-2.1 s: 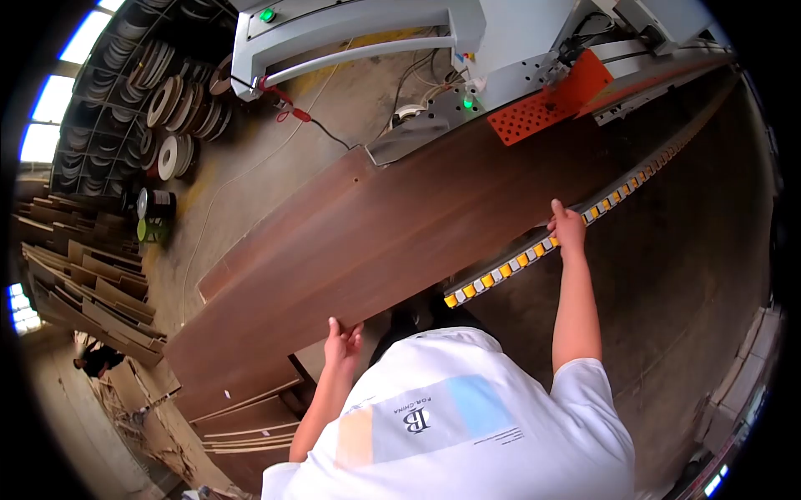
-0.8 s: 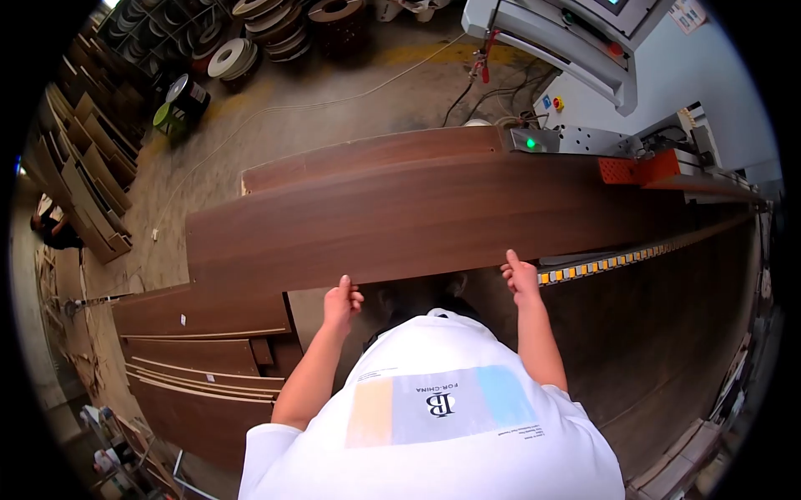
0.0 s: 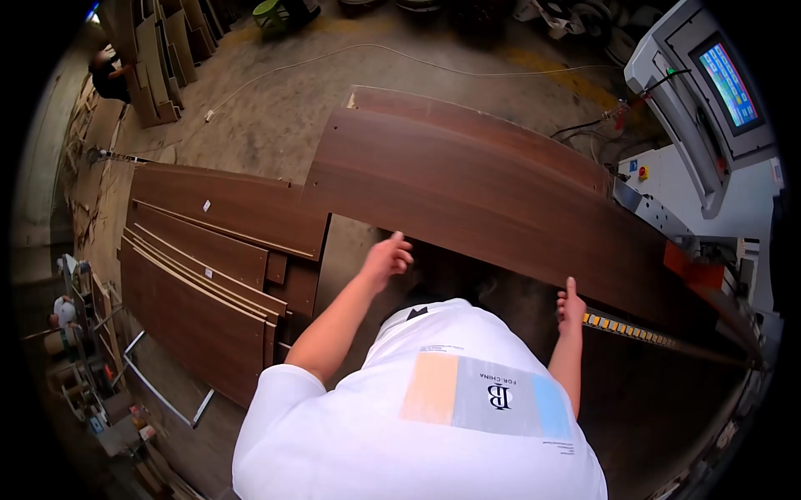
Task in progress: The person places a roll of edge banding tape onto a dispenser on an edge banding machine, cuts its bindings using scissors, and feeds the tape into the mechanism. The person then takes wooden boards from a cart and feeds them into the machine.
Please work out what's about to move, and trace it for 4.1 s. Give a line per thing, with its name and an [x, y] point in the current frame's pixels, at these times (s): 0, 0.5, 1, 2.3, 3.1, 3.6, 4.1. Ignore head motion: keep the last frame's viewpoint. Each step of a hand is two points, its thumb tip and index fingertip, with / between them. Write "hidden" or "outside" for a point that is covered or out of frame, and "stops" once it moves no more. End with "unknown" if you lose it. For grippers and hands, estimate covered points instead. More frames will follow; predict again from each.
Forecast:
wide brown wooden board: [501, 212] [562, 216] [609, 257] [662, 293] [659, 309] [659, 309] hidden
left hand: [400, 234]/[410, 249] [415, 226]/[420, 246] [474, 257]/[473, 271] [431, 284]/[426, 283] [409, 328]/[407, 327] [379, 355]/[382, 357] [296, 316]/[300, 316]
right hand: [571, 278]/[562, 295] [574, 279]/[563, 293] [604, 288]/[593, 303] [592, 284]/[577, 297] [513, 280]/[515, 297] [440, 253]/[452, 260] [371, 245]/[376, 208]

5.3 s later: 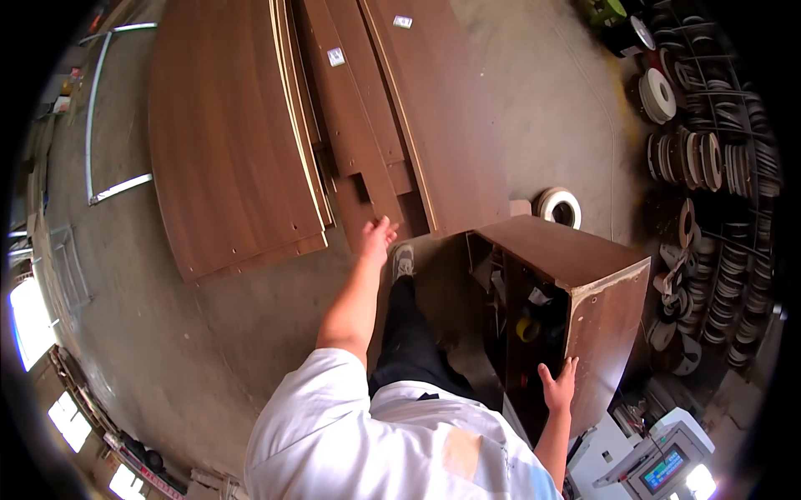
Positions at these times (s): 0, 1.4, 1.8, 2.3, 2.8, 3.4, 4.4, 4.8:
narrow brown wooden strip: [335, 57] [628, 366] [591, 311] [595, 361] [583, 383] [585, 379] [548, 389] [545, 407]
left hand: [385, 218]/[385, 220] [583, 392]/[594, 383] [595, 356]/[618, 350] [590, 393]/[608, 392] [579, 425]/[593, 426] [608, 376]/[624, 375] [607, 378]/[612, 376] [590, 383]/[593, 380]
right hand: [542, 368]/[572, 357] [622, 443]/[624, 434] [596, 462]/[616, 450] [566, 462]/[574, 466] [574, 437]/[565, 435] [578, 442]/[573, 443] stops

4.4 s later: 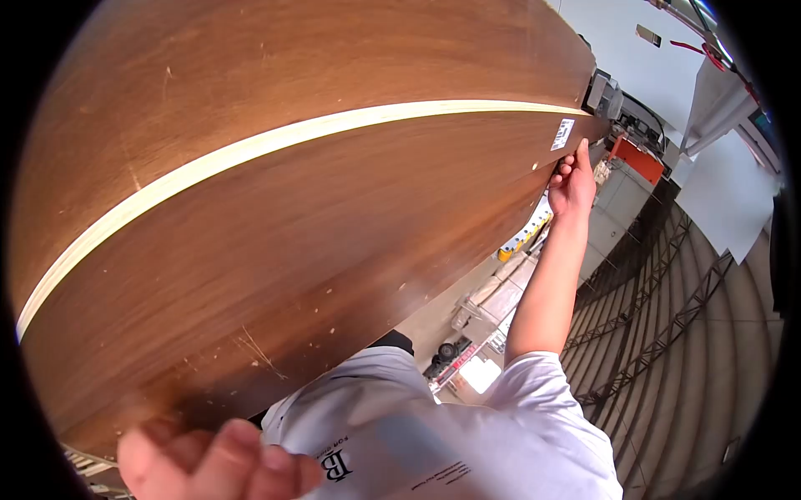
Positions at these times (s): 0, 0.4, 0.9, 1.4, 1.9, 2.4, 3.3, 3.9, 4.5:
narrow brown wooden strip: [363, 206] [407, 218] [488, 183] [535, 153] [539, 138] [554, 139] [574, 137] [655, 189] [644, 174]
left hand: [278, 444]/[267, 437] [304, 383]/[294, 357] [312, 364]/[313, 332] [307, 369]/[314, 350] [295, 373]/[305, 362] [297, 375]/[300, 356] [311, 386]/[304, 373] [324, 397]/[306, 410] [349, 372]/[339, 398]
right hand: [585, 141]/[574, 151] [583, 142]/[571, 149] [595, 136]/[586, 149] [599, 130]/[589, 143] [556, 150]/[525, 179] [581, 140]/[566, 157] [571, 137]/[546, 167] [521, 169]/[484, 200] [574, 146]/[556, 165]

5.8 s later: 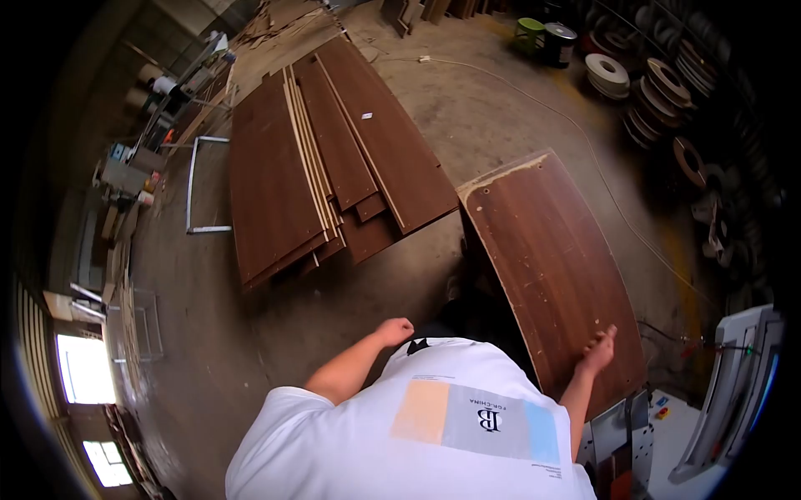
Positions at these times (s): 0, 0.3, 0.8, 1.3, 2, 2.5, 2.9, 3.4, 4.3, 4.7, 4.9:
wide brown wooden board with white label: [380, 116] [380, 116] [380, 116] [380, 116] [387, 130] [372, 113] [394, 113] [464, 145] [514, 235] [520, 254] [536, 282]
left hand: [411, 329]/[411, 329] [399, 330]/[400, 331] [382, 300]/[383, 302] [376, 229]/[377, 234] [392, 205]/[403, 223] [370, 179]/[381, 200] [404, 177]/[420, 195] [477, 245]/[477, 272] [440, 187]/[440, 201] [443, 192]/[443, 207] [464, 229]/[462, 243]
right hand: [614, 331]/[602, 333] [539, 285]/[534, 304] [532, 277]/[530, 285] [469, 252]/[507, 244] [468, 237]/[508, 245] [465, 235]/[506, 242] [474, 196]/[471, 204] [576, 306]/[571, 313] [605, 418]/[595, 428] [567, 436]/[569, 441] [569, 467]/[570, 469]

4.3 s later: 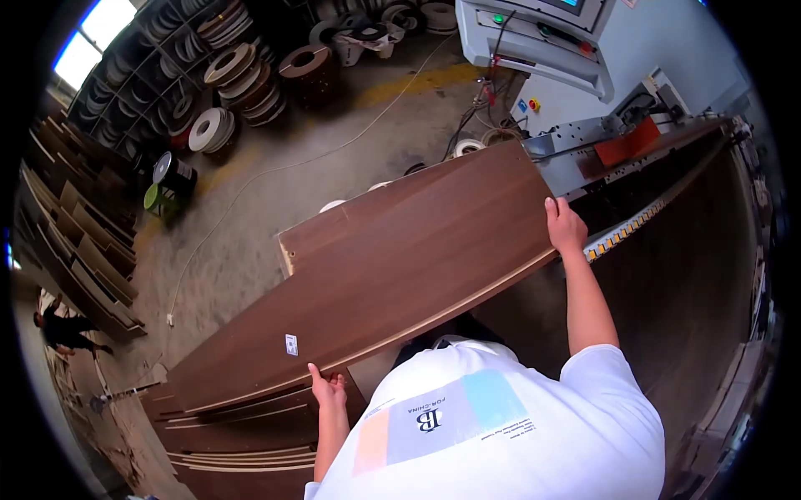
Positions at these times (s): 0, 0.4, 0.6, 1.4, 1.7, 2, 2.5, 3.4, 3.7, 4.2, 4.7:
wide brown wooden board with white label: [357, 285] [392, 269] [434, 249] [485, 229] [477, 226] [486, 222] [519, 208] [557, 204] [543, 226] [431, 281] [428, 343]
left hand: [308, 363]/[322, 362] [314, 361]/[328, 360] [353, 346]/[365, 346] [438, 307]/[448, 312] [400, 317]/[410, 321] [409, 312]/[418, 315] [447, 295]/[457, 298] [508, 294]/[504, 303] [429, 322]/[435, 327] [394, 322]/[406, 328] [441, 311]/[451, 320]
right hand: [550, 201]/[558, 207] [562, 232]/[566, 228] [590, 220]/[592, 217] [594, 232]/[590, 247] [586, 230]/[586, 246] [591, 226]/[591, 242] [609, 215]/[610, 230] [606, 216]/[605, 232] [547, 253]/[546, 269] [534, 257]/[535, 270] [558, 242]/[557, 255]

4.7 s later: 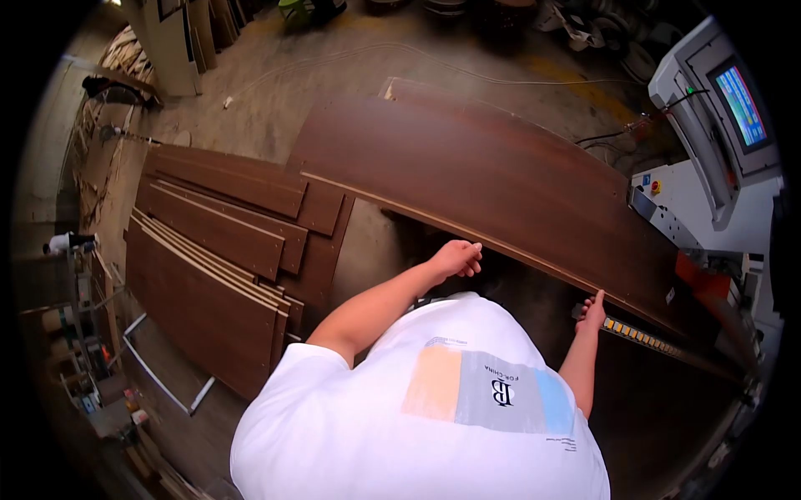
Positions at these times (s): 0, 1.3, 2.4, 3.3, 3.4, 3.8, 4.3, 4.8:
wide brown wooden board with white label: [507, 197] [595, 242] [631, 262] [663, 291] [698, 314] stops
left hand: [477, 242]/[477, 257] [515, 276]/[521, 275] outside outside outside [583, 375]/[578, 370] [581, 269]/[579, 267] [631, 188]/[630, 186]
right hand: [600, 286]/[589, 295] [588, 283]/[577, 292] [564, 270]/[553, 281] [605, 298]/[590, 303] [595, 296]/[580, 305] [609, 255]/[600, 263] [635, 208]/[637, 222] [635, 205]/[639, 218]

